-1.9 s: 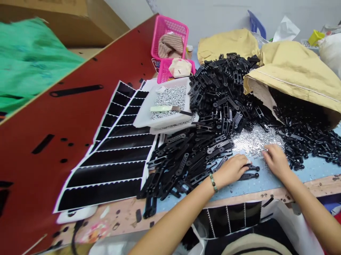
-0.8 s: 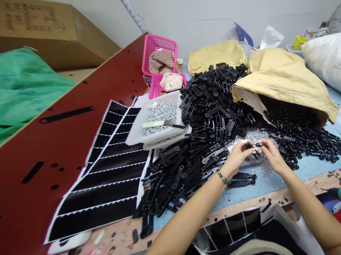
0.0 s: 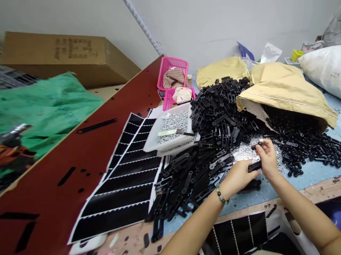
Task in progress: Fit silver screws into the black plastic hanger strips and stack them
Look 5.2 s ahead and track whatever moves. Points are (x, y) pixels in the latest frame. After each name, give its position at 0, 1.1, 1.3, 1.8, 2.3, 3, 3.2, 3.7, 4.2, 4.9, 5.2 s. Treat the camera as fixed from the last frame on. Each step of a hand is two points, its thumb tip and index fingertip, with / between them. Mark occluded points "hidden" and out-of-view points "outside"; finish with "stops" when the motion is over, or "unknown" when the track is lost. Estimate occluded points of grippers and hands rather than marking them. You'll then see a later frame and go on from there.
black plastic hanger strip: (254, 166) (242, 163) (246, 164) (247, 173) (251, 177) (250, 179) (249, 179) (246, 181) stops
black plastic hanger strip: hidden hidden hidden hidden hidden hidden hidden (227, 159) (249, 153) (251, 161) (250, 161)
left hand: (260, 174)/(255, 174) (251, 164)/(252, 163) (254, 164)/(253, 163) (249, 175)/(248, 174) (253, 175)/(258, 173) (252, 176)/(254, 176) (250, 178)/(252, 177) (232, 166)/(233, 161) (250, 154)/(251, 157) (256, 163)/(252, 166) (253, 164)/(249, 169)
right hand: (257, 146)/(260, 142) (253, 160)/(252, 158) (253, 161)/(253, 159) (259, 175)/(259, 176) (262, 179)/(257, 178) (258, 173)/(254, 173) (238, 161)/(234, 157) (251, 157)/(246, 155) (277, 139)/(273, 140) (256, 160)/(256, 158) (261, 165)/(259, 163)

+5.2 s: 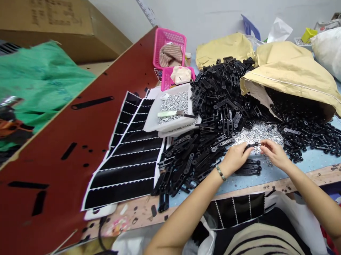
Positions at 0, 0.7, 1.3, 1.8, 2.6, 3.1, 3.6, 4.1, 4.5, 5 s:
black plastic hanger strip: (250, 146) (252, 156) (251, 157) (249, 161) (250, 161) (250, 161) (250, 161) (250, 161) (250, 161) hidden
black plastic hanger strip: hidden hidden hidden hidden (234, 136) (241, 140) (249, 139) (251, 148) (254, 149) (252, 154)
left hand: (253, 149)/(248, 153) (255, 158)/(256, 156) (252, 157)/(254, 157) (250, 162)/(252, 161) (236, 140)/(237, 133) (245, 145)/(247, 138) (255, 141)/(252, 141) (254, 149)/(250, 152) (253, 151)/(252, 152) (252, 154)/(255, 155)
right hand: (261, 150)/(259, 149) (264, 160)/(261, 157) (261, 161)/(258, 159) (248, 152)/(245, 139) (248, 137)/(244, 134) (266, 130)/(262, 129) (258, 138)/(253, 137) (265, 154)/(264, 152) (264, 152)/(261, 148) (262, 160)/(258, 159)

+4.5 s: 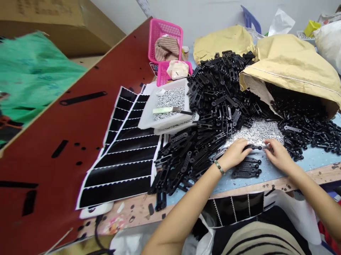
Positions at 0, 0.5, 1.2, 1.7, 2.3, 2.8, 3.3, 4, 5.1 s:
black plastic hanger strip: (253, 147) (250, 152) hidden hidden hidden hidden hidden (246, 154) (246, 154)
left hand: (252, 149)/(250, 150) (251, 152)/(254, 153) (268, 135)/(269, 137) (245, 153)/(247, 152) (252, 161)/(253, 165) (253, 146)/(255, 142) (262, 131)/(263, 133) (247, 174)/(248, 177) (253, 179)/(255, 179)
right hand: (262, 150)/(259, 146) (261, 159)/(257, 157) (274, 137)/(270, 136) (253, 155)/(250, 158) (253, 157)/(249, 159) (273, 134)/(271, 136) (270, 135)/(268, 136) (252, 168)/(250, 169) (257, 164)/(255, 165)

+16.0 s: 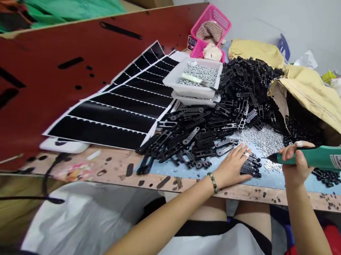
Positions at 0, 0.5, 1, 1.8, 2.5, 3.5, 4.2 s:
green electric screwdriver: (315, 157) (294, 142) (287, 143) (310, 164) (331, 174) (336, 180) (323, 170)
left hand: (251, 179)/(252, 151) (251, 178)/(252, 152) (252, 177)/(253, 153) (253, 175)/(253, 151) (259, 161)/(257, 163) (261, 154)/(261, 154) (251, 172)/(256, 149)
right hand: (295, 151)/(298, 147) (275, 139)/(276, 137) (266, 145)/(268, 141) (290, 160)/(289, 155) (309, 166)/(310, 162) (328, 174)/(329, 170) (312, 166)/(311, 161)

